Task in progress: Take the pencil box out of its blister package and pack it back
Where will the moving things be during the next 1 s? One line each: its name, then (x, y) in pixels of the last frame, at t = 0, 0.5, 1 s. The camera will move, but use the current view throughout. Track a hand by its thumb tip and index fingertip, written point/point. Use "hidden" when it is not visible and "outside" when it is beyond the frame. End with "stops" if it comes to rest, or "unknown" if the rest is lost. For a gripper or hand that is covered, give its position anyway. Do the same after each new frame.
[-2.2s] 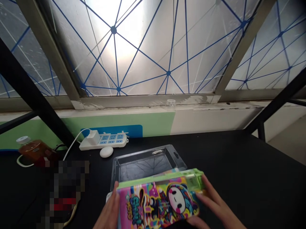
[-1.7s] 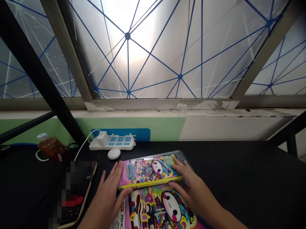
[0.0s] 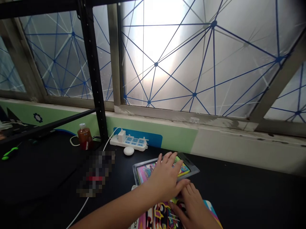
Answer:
colorful cartoon pencil box: (162, 170) (161, 175) (154, 183)
clear plastic blister tray: (165, 170) (165, 176) (157, 185)
printed cardboard backing card: (175, 213) (174, 209) (236, 217)
left hand: (190, 181)/(186, 162) (166, 187)/(164, 165) (166, 190)/(163, 175)
right hand: (171, 199)/(173, 190) (186, 204)/(196, 216) (216, 189)/(226, 199)

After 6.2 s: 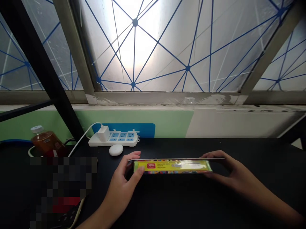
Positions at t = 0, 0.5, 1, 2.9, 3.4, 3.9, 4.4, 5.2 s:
colorful cartoon pencil box: (172, 167) (160, 171) (148, 175) (162, 166) (161, 165) (162, 166) (161, 164) outside
clear plastic blister tray: (176, 166) (162, 171) (148, 177) (166, 166) (166, 165) (167, 166) (165, 167) (163, 171)
printed cardboard backing card: (176, 160) (177, 171) (189, 170) (184, 218) (175, 213) stops
left hand: (141, 163)/(139, 158) (152, 187)/(152, 170) (155, 187)/(149, 161) (145, 175)/(147, 165) (143, 175)/(148, 165) (147, 176)/(148, 161) (146, 172)/(141, 150) outside/(141, 219)
right hand: (207, 172)/(204, 159) (206, 178)/(197, 165) (205, 181)/(193, 166) outside/(136, 220) (162, 178)/(164, 184) (169, 170)/(169, 156) (169, 167)/(170, 152) outside

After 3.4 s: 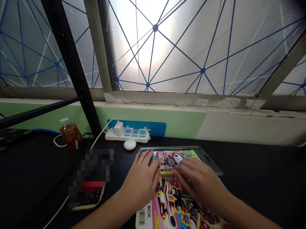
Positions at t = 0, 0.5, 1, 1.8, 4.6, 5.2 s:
colorful cartoon pencil box: (173, 162) (174, 162) (173, 161) (191, 224) (190, 223) outside
left hand: (156, 169)/(161, 161) (160, 169)/(160, 157) (160, 166)/(155, 146) outside/(157, 205) outside/(140, 189) outside/(137, 186)
right hand: (175, 172)/(177, 179) (181, 167)/(180, 154) (180, 164)/(181, 151) outside/(201, 221) (186, 202)/(179, 200) outside

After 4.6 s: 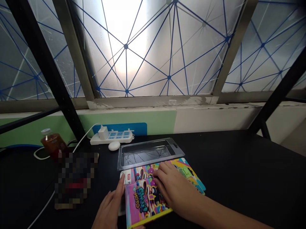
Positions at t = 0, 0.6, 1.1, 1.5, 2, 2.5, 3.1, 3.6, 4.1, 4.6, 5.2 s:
colorful cartoon pencil box: (160, 196) (161, 199) (160, 197) (160, 194) (151, 149) (147, 154) (142, 152) (143, 153) (139, 163) stops
clear plastic blister tray: (150, 153) (150, 153) (150, 153) (150, 153) (150, 153) (150, 153) (144, 150) (145, 150) (143, 161) stops
printed cardboard backing card: (163, 172) (163, 172) (163, 172) (163, 172) (163, 172) (163, 172) (160, 168) (167, 172) (195, 165) (200, 159) (199, 159)
left hand: (128, 217)/(120, 178) (131, 214)/(116, 175) (133, 209)/(118, 172) unknown
right hand: (156, 179)/(152, 180) (179, 216)/(167, 213) (198, 188)/(191, 165) (192, 195)/(190, 166) (169, 153)/(167, 143) (167, 171)/(159, 155) (164, 187)/(162, 177) (164, 189)/(171, 181) (184, 153)/(198, 162) (187, 147)/(193, 153) (186, 146)/(192, 152)

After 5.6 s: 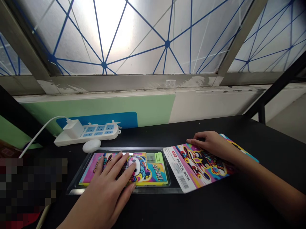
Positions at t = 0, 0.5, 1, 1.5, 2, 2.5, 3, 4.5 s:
colorful cartoon pencil box: (125, 170) (125, 168) (125, 171) (138, 180) (132, 188) hidden hidden (153, 161)
clear plastic blister tray: (129, 171) (129, 169) (129, 172) (141, 179) (126, 190) hidden hidden (157, 163)
printed cardboard backing card: (209, 163) (206, 161) (196, 164) (189, 169) (185, 173) (167, 176) (159, 181) (159, 173)
left hand: (129, 183)/(138, 166) (129, 182)/(137, 165) (136, 186)/(143, 166) (106, 160)/(103, 146) (102, 157)/(107, 150) (110, 159)/(105, 148) (111, 159)/(110, 148) (125, 182)/(128, 151)
right hand: (186, 140)/(194, 147) (184, 139)/(191, 147) (180, 139)/(188, 149) (178, 149)/(180, 150) (164, 153)/(164, 152) (166, 146)/(166, 135) (181, 162)/(180, 156) (187, 166)/(176, 139)

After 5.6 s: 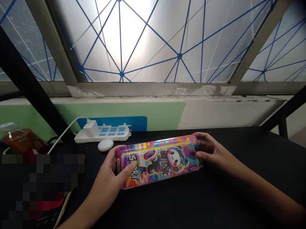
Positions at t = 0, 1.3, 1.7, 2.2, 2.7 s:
colorful cartoon pencil box: (159, 165) hidden (140, 163) (151, 158) (145, 159)
clear plastic blister tray: (160, 162) hidden (139, 165) (154, 158) (148, 159)
printed cardboard backing card: (160, 156) (170, 158) (181, 156) (200, 147) (213, 153)
left hand: (136, 159)/(126, 147) (141, 180)/(141, 155) (142, 179)/(145, 158) (146, 182)/(143, 157) (141, 175)/(130, 161)
right hand: (195, 152)/(193, 137) (186, 171)/(176, 151) (179, 186)/(167, 156) (178, 180)/(168, 153) (187, 166)/(176, 150)

